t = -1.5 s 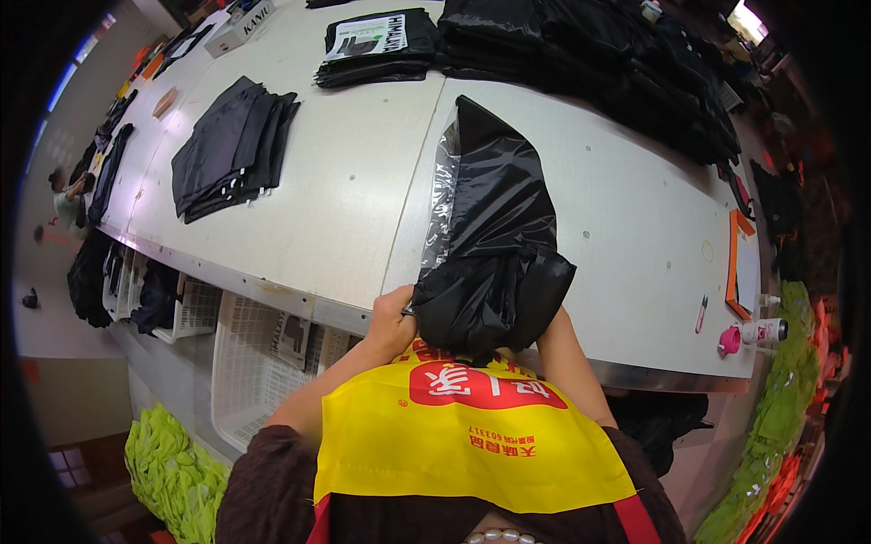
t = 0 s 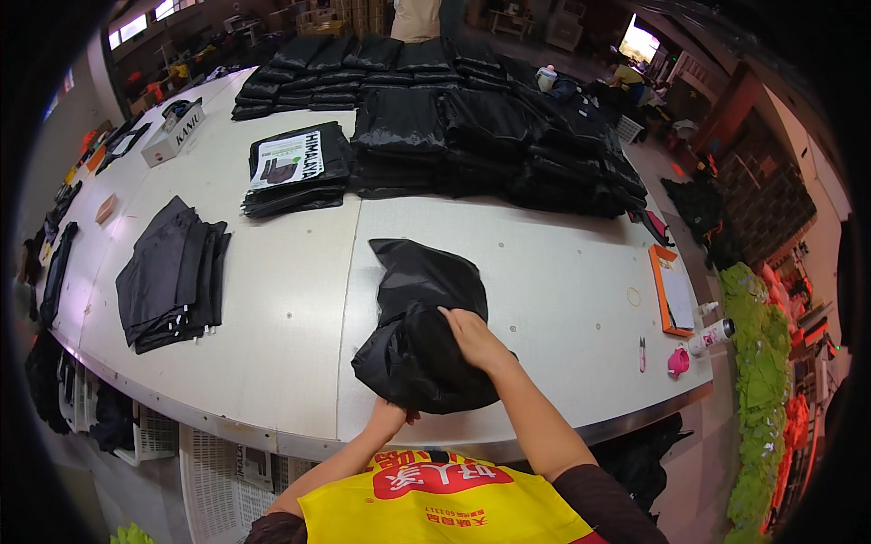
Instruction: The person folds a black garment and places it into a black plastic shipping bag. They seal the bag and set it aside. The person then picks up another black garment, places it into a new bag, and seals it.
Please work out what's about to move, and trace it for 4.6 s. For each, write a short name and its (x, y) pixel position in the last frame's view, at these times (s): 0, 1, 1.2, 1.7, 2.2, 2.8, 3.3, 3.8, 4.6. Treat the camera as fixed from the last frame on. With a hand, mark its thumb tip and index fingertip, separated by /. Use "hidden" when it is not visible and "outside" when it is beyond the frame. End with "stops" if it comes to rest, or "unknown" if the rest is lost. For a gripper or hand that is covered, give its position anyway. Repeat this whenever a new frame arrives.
black plastic bag with HIMALAYA print: (433, 288) (411, 297) (402, 296) (403, 291) (398, 293) (409, 295) (413, 302) (397, 298) (397, 307)
folded black garment: (425, 356) (373, 343) (369, 340) (369, 328) (389, 339) (399, 344) (408, 345) (397, 336) (399, 343)
left hand: (409, 385)/(419, 395) (396, 391)/(396, 403) (389, 378)/(394, 400) (378, 348)/(381, 332) (378, 374)/(378, 378) (410, 389)/(410, 386) (402, 379)/(404, 380) (435, 363)/(433, 361) (418, 383)/(417, 383)
right hand: (442, 322)/(443, 314) (392, 370)/(369, 330) (393, 363)/(372, 311) (399, 348)/(378, 293) (415, 353)/(387, 337) (399, 358)/(394, 350) (469, 377)/(430, 340) (432, 322)/(418, 320) (440, 358)/(430, 336)

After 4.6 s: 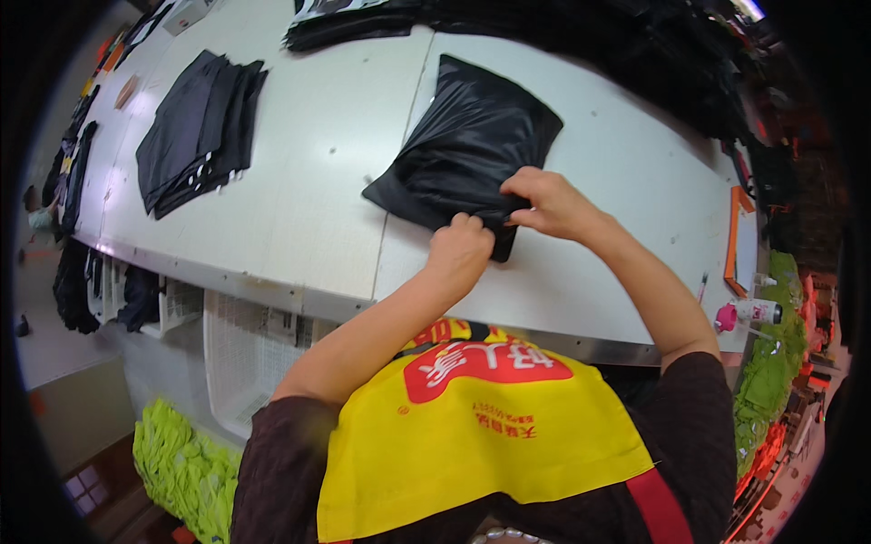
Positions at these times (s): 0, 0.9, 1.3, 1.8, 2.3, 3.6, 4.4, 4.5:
black plastic bag with HIMALAYA print: (470, 150) (449, 162) (404, 175) (398, 192) (398, 187) (382, 175) (385, 160) (381, 163)
folded black garment: (465, 193) (431, 218) (401, 223) hidden hidden hidden hidden hidden
left hand: (478, 246)/(478, 245) (478, 267)/(477, 264) (479, 254)/(476, 248) (469, 262)/(450, 255) (457, 264)/(441, 252) (388, 268)/(376, 262) (406, 251)/(395, 237) (404, 253)/(395, 243)
right hand: (513, 221)/(506, 192) (491, 254)/(481, 224) (456, 229)/(455, 224) (486, 243)/(470, 224) (461, 225)/(466, 225) (394, 215)/(383, 205) (377, 234)/(372, 230) (382, 229)/(377, 226)

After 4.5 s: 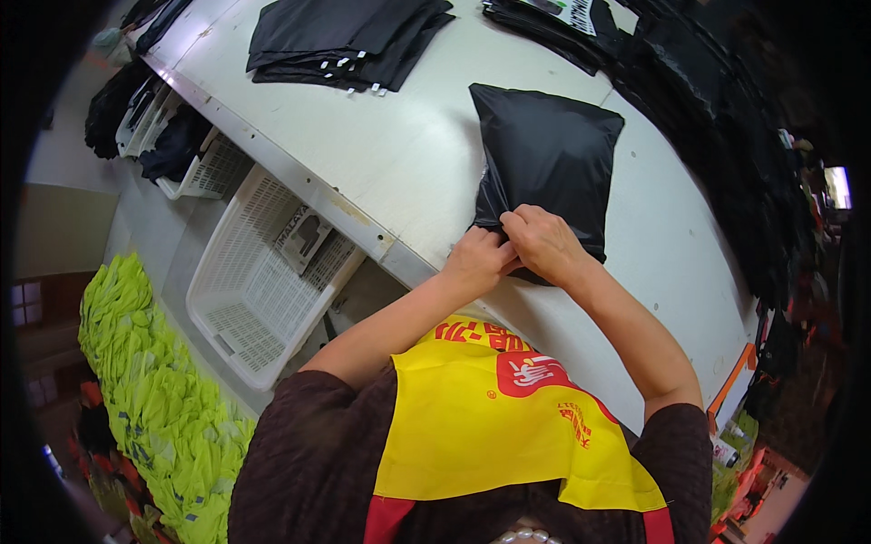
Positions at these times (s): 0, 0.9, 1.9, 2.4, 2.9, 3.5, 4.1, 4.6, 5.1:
black plastic bag with HIMALAYA print: (544, 177) (570, 191) (551, 197) (517, 180) (540, 179) (549, 184) (573, 246) (565, 235) (567, 242)
left hand: (513, 263)/(512, 250) (533, 222)/(542, 202) (575, 238)/(588, 229) (545, 234)/(554, 220) (565, 231)/(576, 218) (567, 239)/(576, 225) (512, 271)/(548, 241) (512, 241)/(529, 220) (516, 252)/(538, 239)
right hand: (516, 233)/(515, 229) (569, 231)/(574, 226) (547, 189)/(550, 179) (501, 183)/(510, 165) (530, 168)/(542, 155) (548, 165)/(563, 153) (530, 281)/(531, 260) (536, 289)/(562, 274) (547, 286)/(593, 252)

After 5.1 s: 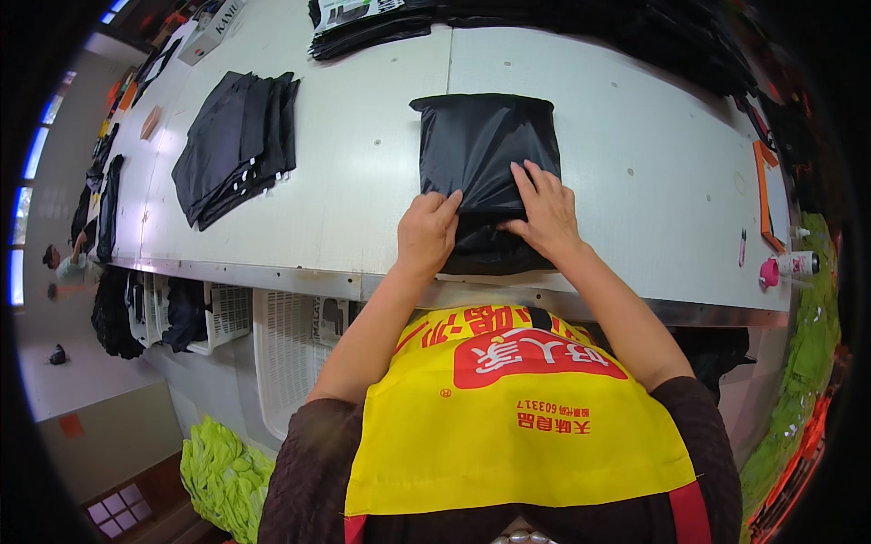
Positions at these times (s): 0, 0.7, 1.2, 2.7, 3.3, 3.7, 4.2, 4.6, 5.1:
black plastic bag with HIMALAYA print: (487, 177) (482, 175) (499, 172) (498, 159) (500, 169) (502, 165) (514, 178) (498, 202) (484, 202)
left hand: (452, 216)/(459, 194) (498, 253)/(495, 247) (509, 225)/(506, 217) (498, 227)/(489, 210) (464, 231)/(440, 203) (462, 238)/(445, 197) (484, 220)/(472, 212) (582, 242)/(570, 176) (431, 248)/(369, 246)
right hand: (504, 225)/(515, 167) (514, 206)/(511, 200) (561, 207)/(561, 177) (524, 213)/(531, 219) (494, 223)/(503, 227) (480, 240)/(490, 240) (549, 255)/(535, 212) (592, 231)/(582, 191) (553, 241)/(556, 206)

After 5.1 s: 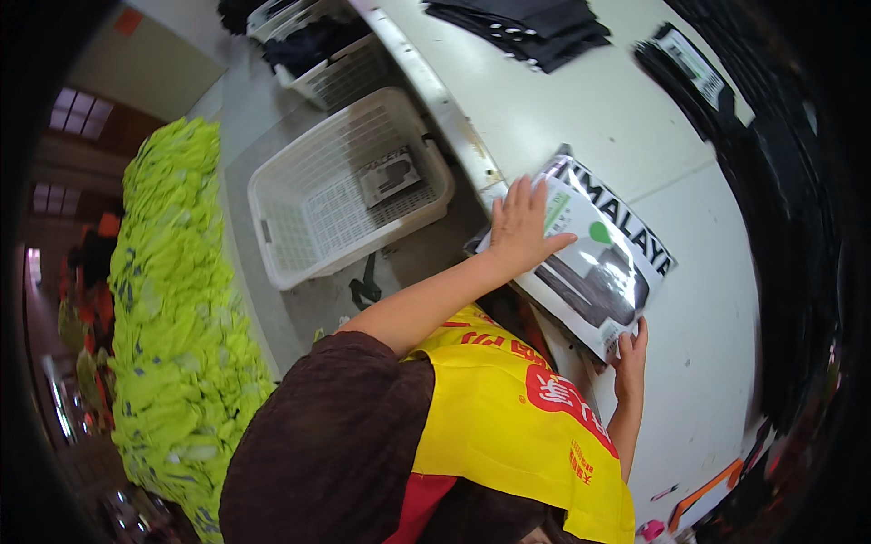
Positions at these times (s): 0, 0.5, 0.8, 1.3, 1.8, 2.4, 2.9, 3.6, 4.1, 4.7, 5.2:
black plastic bag with HIMALAYA print: (582, 256) (456, 265) (400, 221) (406, 209) (406, 209) hidden hidden hidden hidden hidden hidden
black hooded rain jacket: hidden hidden hidden hidden hidden hidden (554, 504) (568, 527) (597, 490) (649, 452) (624, 461)
left hand: (566, 234)/(539, 179) (351, 233)/(357, 235) (314, 205)/(319, 215) (376, 260)/(371, 268) (423, 268)/(420, 264) (626, 452)/(645, 448) (621, 466)/(654, 455) (601, 471)/(580, 463) (669, 401)/(662, 426) (750, 419)/(736, 400) (730, 462)/(709, 469)
right hand: (619, 334)/(637, 319) (456, 283)/(498, 234) (386, 191)/(410, 164) (464, 240)/(480, 224) (475, 334)/(483, 327) (509, 475)/(509, 475) (549, 501)/(546, 513) outside/(552, 543) (501, 528)/(515, 515) outside outside/(647, 526)

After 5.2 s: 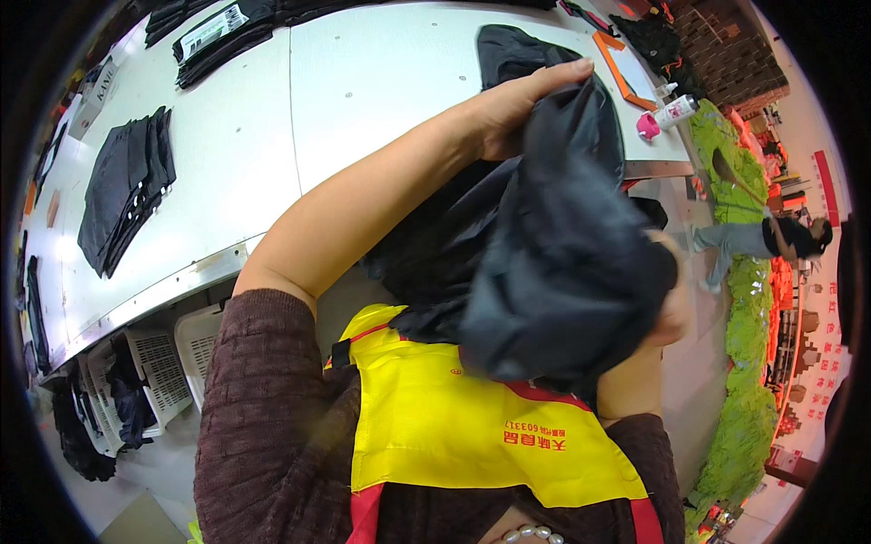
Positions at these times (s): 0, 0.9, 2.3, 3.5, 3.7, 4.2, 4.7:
black hooded rain jacket: (538, 238) (534, 200) (430, 151) (345, 137) (338, 150) (345, 82) (371, 128)
left hand: (591, 63)/(602, 99) (238, 181)/(272, 167) (297, 273)/(284, 277) (830, 236)/(790, 219) (787, 148)/(744, 141) (385, 91)/(347, 66) (300, 144)/(339, 140)
right hand: (694, 278)/(655, 215) (805, 230)/(791, 201) (565, 185)/(579, 158) (341, 40)/(342, 9) (331, 57)/(335, 14) outside (486, 128)/(452, 104)

